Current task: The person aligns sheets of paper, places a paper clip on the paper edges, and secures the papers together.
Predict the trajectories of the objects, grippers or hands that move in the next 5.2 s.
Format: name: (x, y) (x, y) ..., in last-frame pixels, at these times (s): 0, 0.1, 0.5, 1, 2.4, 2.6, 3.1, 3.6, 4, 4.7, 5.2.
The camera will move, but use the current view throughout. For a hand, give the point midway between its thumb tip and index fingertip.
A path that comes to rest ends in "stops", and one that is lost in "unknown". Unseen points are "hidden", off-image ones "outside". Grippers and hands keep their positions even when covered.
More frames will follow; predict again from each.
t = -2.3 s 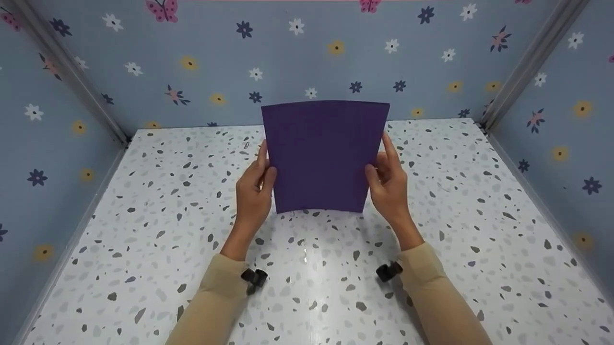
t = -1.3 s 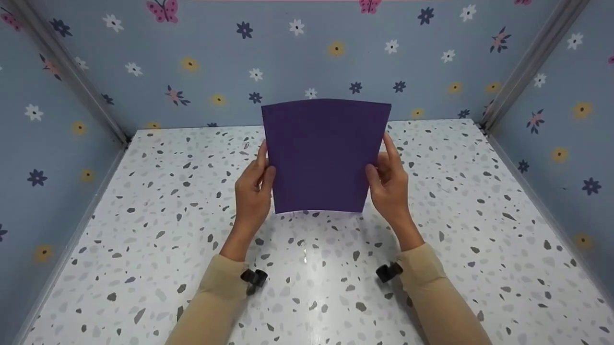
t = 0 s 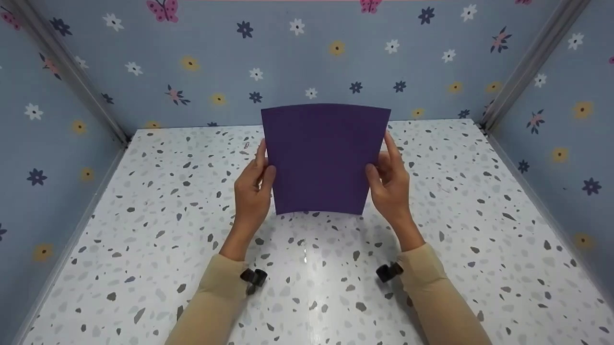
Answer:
right hand: (370, 145) (370, 145) (370, 145) (370, 145) (376, 137) (376, 130) (364, 107) (340, 99) (318, 100) (283, 111) (275, 109)

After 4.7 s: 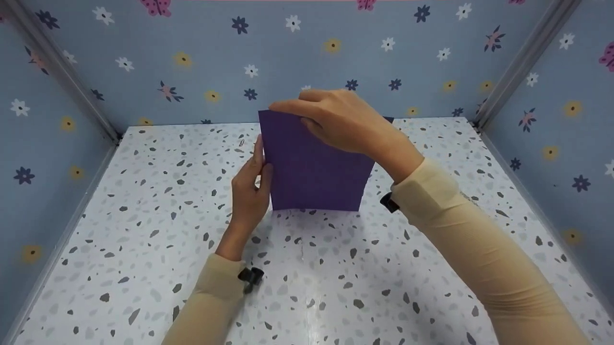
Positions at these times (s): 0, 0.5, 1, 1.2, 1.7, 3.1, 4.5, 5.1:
right hand: (280, 108) (273, 107) (274, 111) (274, 112) (273, 113) (283, 112) (304, 109) (315, 108)

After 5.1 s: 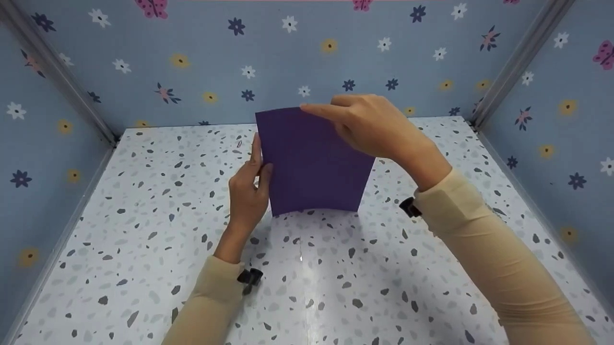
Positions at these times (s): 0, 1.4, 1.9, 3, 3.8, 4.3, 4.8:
right hand: (312, 109) (332, 107) (337, 107) (345, 110) (351, 111) (357, 112) (361, 112)

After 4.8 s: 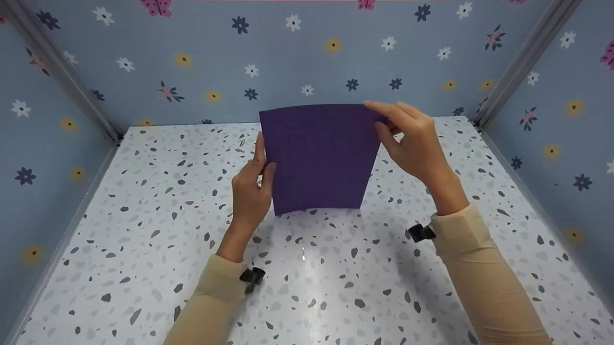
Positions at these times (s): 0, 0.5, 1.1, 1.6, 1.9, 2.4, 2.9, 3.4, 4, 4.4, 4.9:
right hand: (365, 111) (367, 111) (372, 111) (375, 112) (376, 113) (376, 116) (378, 118) (378, 122) stops

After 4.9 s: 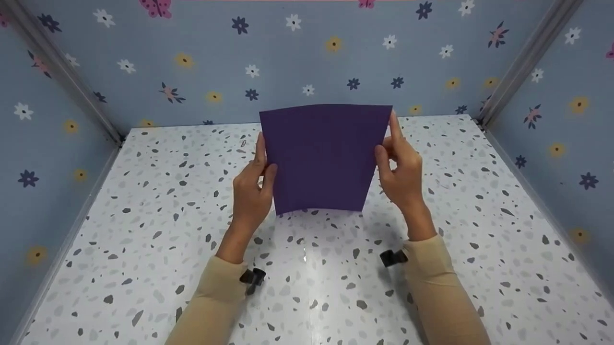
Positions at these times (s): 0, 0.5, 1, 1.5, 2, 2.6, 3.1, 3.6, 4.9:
right hand: (377, 126) (377, 127) (376, 128) (375, 129) (373, 130) (372, 130) (369, 132) stops

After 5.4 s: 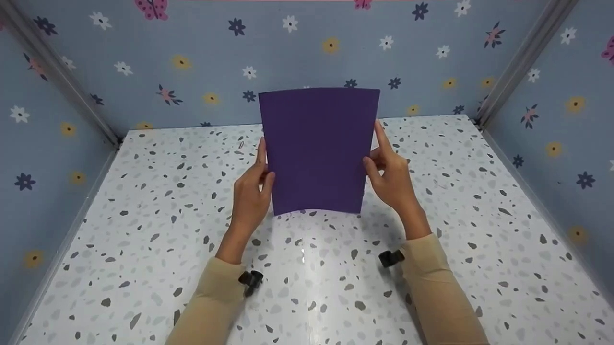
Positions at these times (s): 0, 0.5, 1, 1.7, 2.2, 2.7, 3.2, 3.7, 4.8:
stack of purple paper sheets: (319, 151) (318, 151) (317, 150) (317, 149) (316, 155) (317, 163) stops
right hand: (364, 136) (362, 137) (360, 139) (358, 143) (356, 146) stops

